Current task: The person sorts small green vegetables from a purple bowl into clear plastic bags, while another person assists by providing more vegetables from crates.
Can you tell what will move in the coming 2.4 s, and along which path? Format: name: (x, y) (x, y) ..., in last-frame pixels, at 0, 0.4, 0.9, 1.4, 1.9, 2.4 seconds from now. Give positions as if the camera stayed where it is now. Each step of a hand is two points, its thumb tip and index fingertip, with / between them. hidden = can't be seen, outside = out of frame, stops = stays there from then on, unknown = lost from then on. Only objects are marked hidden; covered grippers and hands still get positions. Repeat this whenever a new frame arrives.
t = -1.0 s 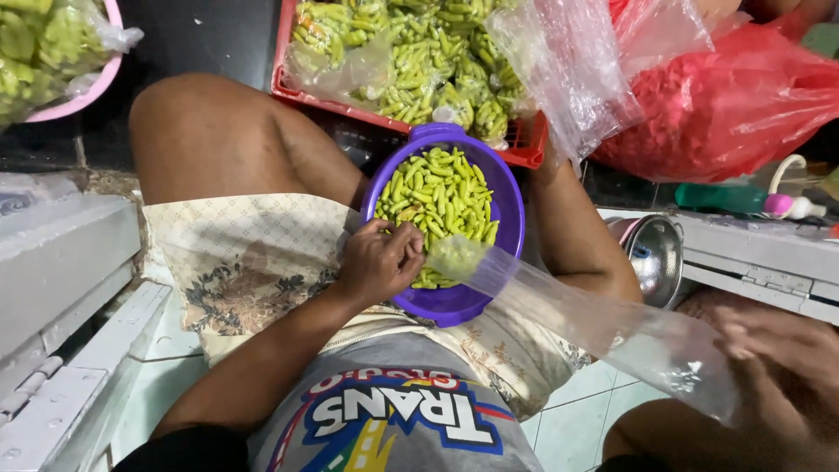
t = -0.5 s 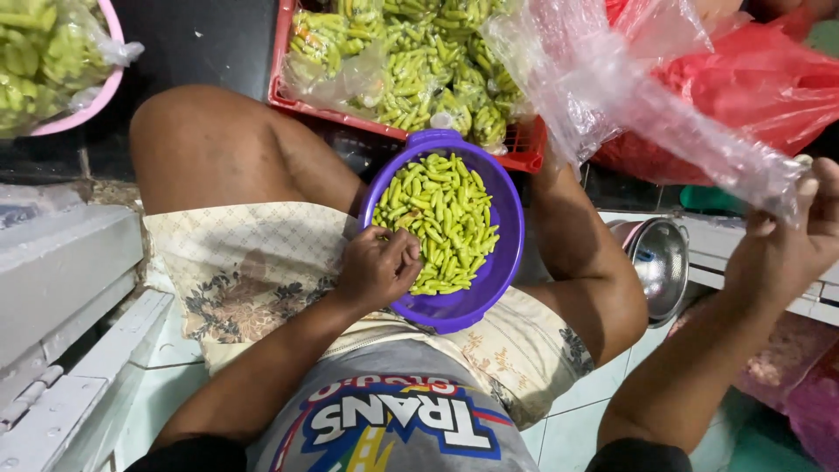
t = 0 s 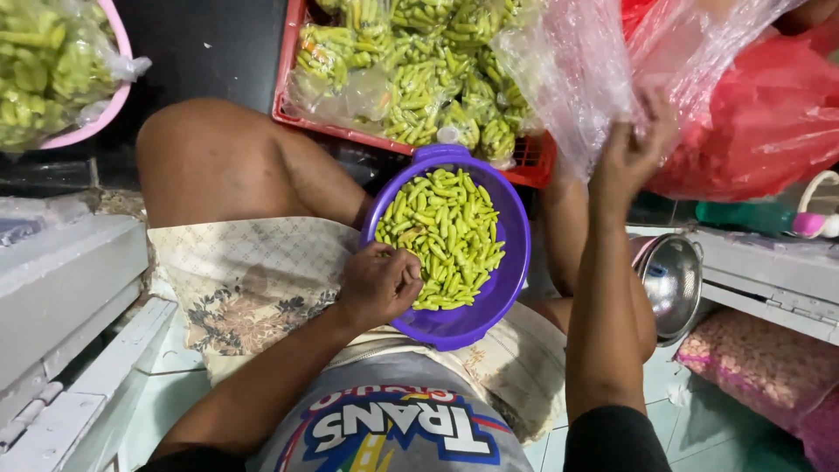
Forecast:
long empty clear plastic bag: (577, 98) (565, 137) stops
small clear bag of green chilies: hidden (473, 19) (541, 146) (461, 268) (465, 274) (479, 282)
right hand: (619, 121)/(644, 91) (458, 33)/(504, 18) (543, 149)/(543, 120) (481, 296)/(498, 252) (505, 283)/(512, 261) (520, 310)/(529, 296)

